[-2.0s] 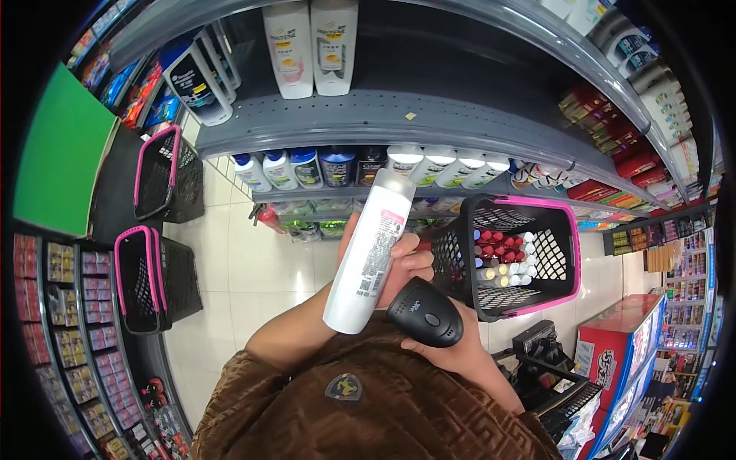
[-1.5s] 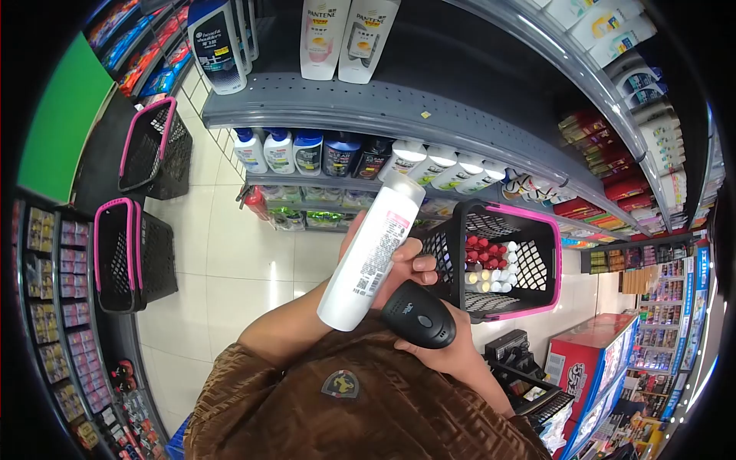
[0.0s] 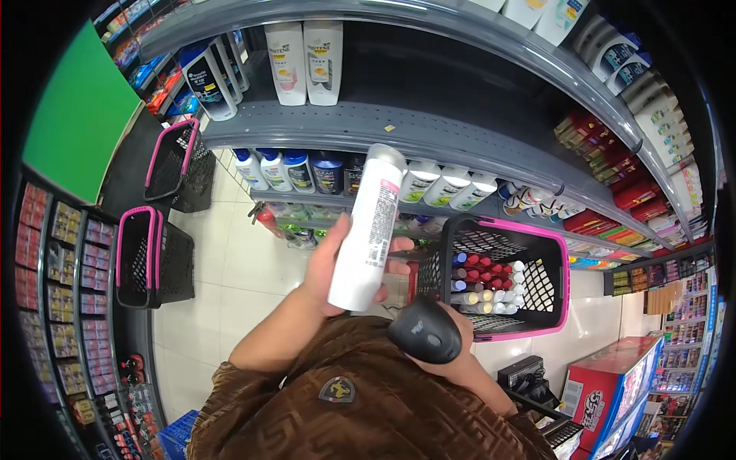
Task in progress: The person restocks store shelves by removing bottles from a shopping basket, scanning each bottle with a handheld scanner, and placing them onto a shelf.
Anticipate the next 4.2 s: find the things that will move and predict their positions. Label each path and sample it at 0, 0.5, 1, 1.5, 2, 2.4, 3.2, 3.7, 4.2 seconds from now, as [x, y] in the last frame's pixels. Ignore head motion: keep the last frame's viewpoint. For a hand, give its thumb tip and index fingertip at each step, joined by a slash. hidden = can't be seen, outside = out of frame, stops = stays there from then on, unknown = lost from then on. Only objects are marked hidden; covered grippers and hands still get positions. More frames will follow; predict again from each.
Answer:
black handheld barcode scanner: [425, 330] [419, 322] [434, 309] [413, 308] [411, 313] [424, 311] [410, 314] [452, 325] [547, 352]
white and pink Pantene bottle: [368, 229] [379, 247] [258, 161] [241, 76] [255, 70] stops
left hand: [335, 212]/[389, 215] [353, 237]/[410, 247] [305, 186]/[268, 135] [259, 91]/[229, 73] [262, 99]/[238, 78] [269, 92]/[239, 65] [274, 99]/[251, 74] [382, 231]/[383, 224] [493, 283]/[494, 278]
right hand: [403, 339]/[415, 312] [397, 332]/[407, 308] [414, 324]/[421, 308] [389, 323]/[399, 306] [389, 324]/[396, 313] [401, 322]/[406, 306] [389, 327]/[397, 313] [430, 334]/[440, 321] [535, 348]/[537, 343]

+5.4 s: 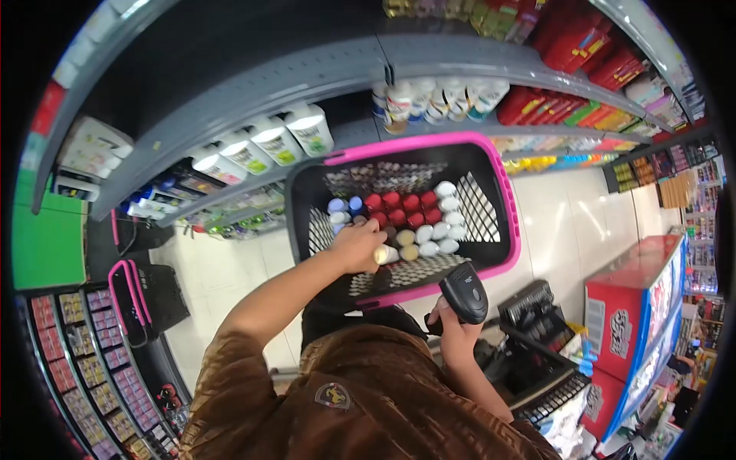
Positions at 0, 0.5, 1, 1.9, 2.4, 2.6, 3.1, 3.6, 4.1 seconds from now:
black handheld barcode scanner: [463, 294] [403, 277] [300, 280] [214, 265] [211, 265] [210, 269] [196, 268] [154, 298] [150, 305]
white and pink Pantene bottle: [385, 254] [292, 246] [244, 256] [189, 230] [186, 233] [184, 236] [167, 235] [119, 254] [117, 270]
left hand: [373, 262]/[376, 244] [279, 238]/[294, 226] [230, 258]/[241, 237] [82, 185]/[67, 195] [83, 188]/[66, 198] [82, 187]/[65, 198] [133, 267]/[130, 234] [109, 251]/[128, 234] [104, 269]/[135, 254]
right hand: [441, 298]/[443, 290] [380, 290]/[379, 273] [274, 318]/[278, 272] [193, 296]/[211, 258] [191, 294]/[210, 256] [190, 296]/[211, 257] [179, 295]/[191, 258] [150, 325]/[156, 291] [151, 331]/[148, 299]

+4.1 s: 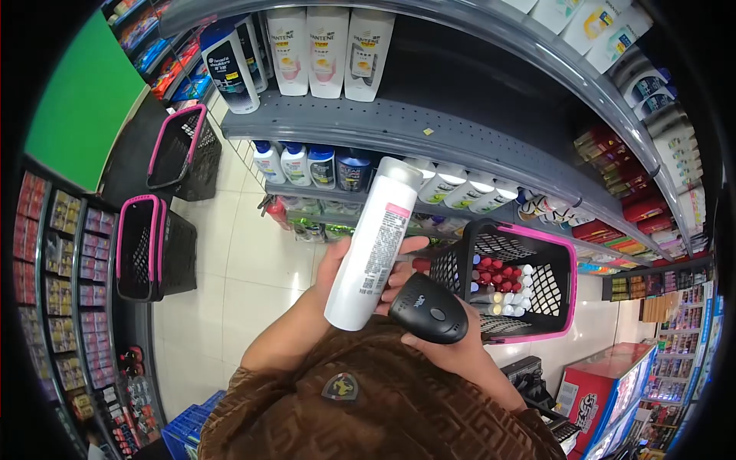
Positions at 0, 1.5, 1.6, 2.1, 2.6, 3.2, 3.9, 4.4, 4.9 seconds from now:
black handheld barcode scanner: [429, 309] [437, 310] [436, 308] [438, 309] [432, 311] [432, 308] [480, 314] [546, 339] [550, 346]
white and pink Pantene bottle: [373, 244] [359, 69] stops
left hand: [336, 228]/[422, 241] [367, 113]/[336, 86] [367, 112]/[337, 85] [369, 109]/[339, 81] [369, 111]/[340, 81] [362, 115]/[342, 90] [447, 254]/[448, 246] [504, 311]/[505, 304] [493, 312]/[497, 307]
right hand: [399, 341]/[416, 300] [411, 337]/[422, 313] [411, 336]/[422, 313] [414, 336]/[424, 312] [407, 337]/[418, 311] [408, 335]/[419, 309] [469, 327]/[476, 310] [538, 340]/[538, 337] [544, 347]/[542, 344]

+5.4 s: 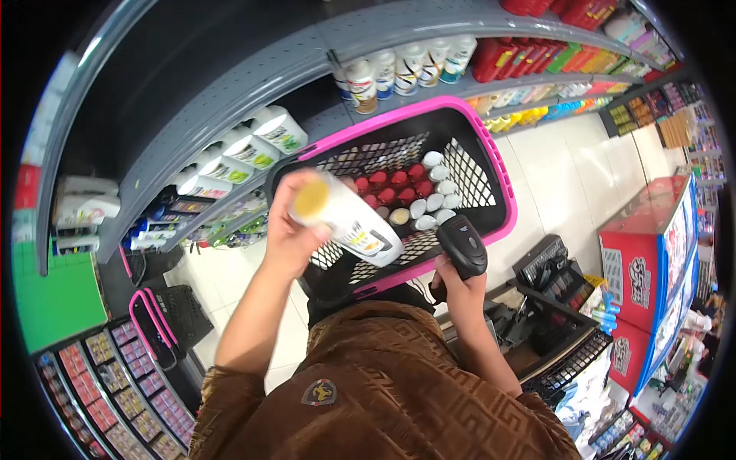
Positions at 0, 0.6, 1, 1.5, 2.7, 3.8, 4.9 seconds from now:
black handheld barcode scanner: [461, 247] [399, 291] [383, 318] [367, 319] [363, 326] [281, 312] [173, 335]
white and gray Pantene bottle: [347, 219] [318, 264] [306, 277] [312, 271] [308, 286] [223, 286] [78, 229]
left hand: [330, 231]/[324, 177] [292, 231]/[354, 224] [272, 251]/[349, 223] [272, 245]/[351, 222] [274, 258]/[336, 233] [214, 276]/[238, 251] [95, 238]/[82, 234]
right hand: [439, 259]/[440, 250] [386, 317]/[392, 288] [368, 352]/[375, 311] [355, 352]/[366, 316] [351, 358]/[361, 323] [265, 349]/[271, 316] [170, 344]/[170, 331]

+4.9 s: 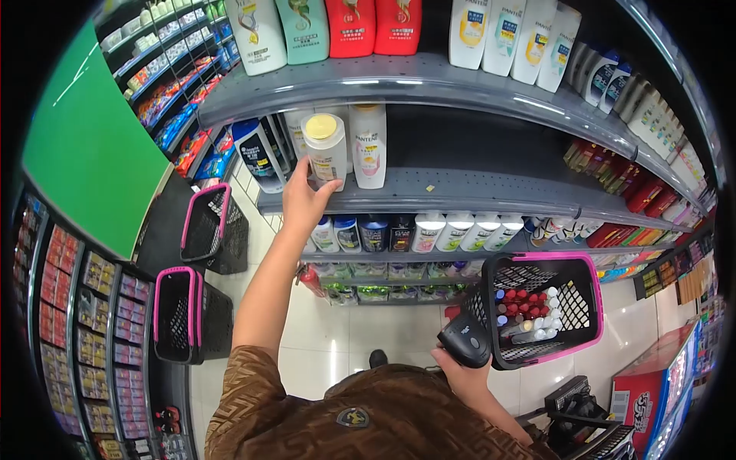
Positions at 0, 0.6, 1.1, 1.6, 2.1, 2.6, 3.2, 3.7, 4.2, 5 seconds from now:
black handheld barcode scanner: [466, 340] [471, 342] [488, 348] [541, 344] [583, 348] [589, 344] [560, 343] [475, 356] [456, 362] [476, 362]
white and purple Pantene bottle: [523, 328] [523, 328] [523, 328] [523, 328] [524, 327] [532, 326] [500, 299] [426, 310] [422, 322] [430, 324]
left hand: [338, 182]/[313, 159] [346, 177]/[319, 158] [348, 178]/[317, 154] [490, 301]/[490, 295] [532, 332]/[529, 320] [537, 328]/[538, 317] [511, 280]/[516, 285] [415, 282]/[467, 291] [407, 290]/[461, 304] [422, 294]/[473, 305]
right hand: [434, 352]/[446, 338] [445, 352]/[453, 340] [464, 361]/[472, 346] [531, 356]/[535, 345] [575, 352]/[575, 349] [580, 346]/[580, 343] [546, 349]/[550, 341] [464, 372]/[472, 353] [448, 377]/[453, 359] [470, 375]/[474, 358]

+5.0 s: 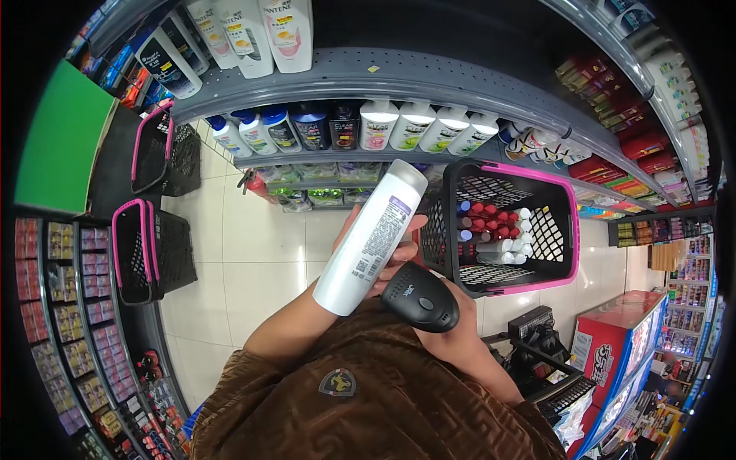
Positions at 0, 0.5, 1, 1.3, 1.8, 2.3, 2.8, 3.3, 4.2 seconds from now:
black handheld barcode scanner: [421, 298] [492, 259] [470, 272] [455, 279] [454, 284] [475, 300] [503, 318] [491, 305] [423, 298]
white and purple Pantene bottle: [370, 238] [439, 230] [414, 230] [401, 235] [397, 243] [419, 240] [468, 259] [421, 244] [202, 44]
left hand: [352, 201]/[423, 219] [413, 209]/[440, 201] [413, 284]/[403, 207] [392, 292]/[389, 211] [376, 305]/[383, 221] [432, 289]/[412, 225] [447, 257]/[472, 246] [384, 247]/[436, 224] [223, 52]/[186, 48]
right hand: [414, 314]/[419, 293] [456, 288]/[474, 245] [420, 300]/[440, 256] [400, 308]/[425, 264] [398, 317]/[422, 274] [429, 314]/[450, 278] [487, 333]/[500, 308] [473, 318]/[482, 294] [403, 313]/[413, 295]

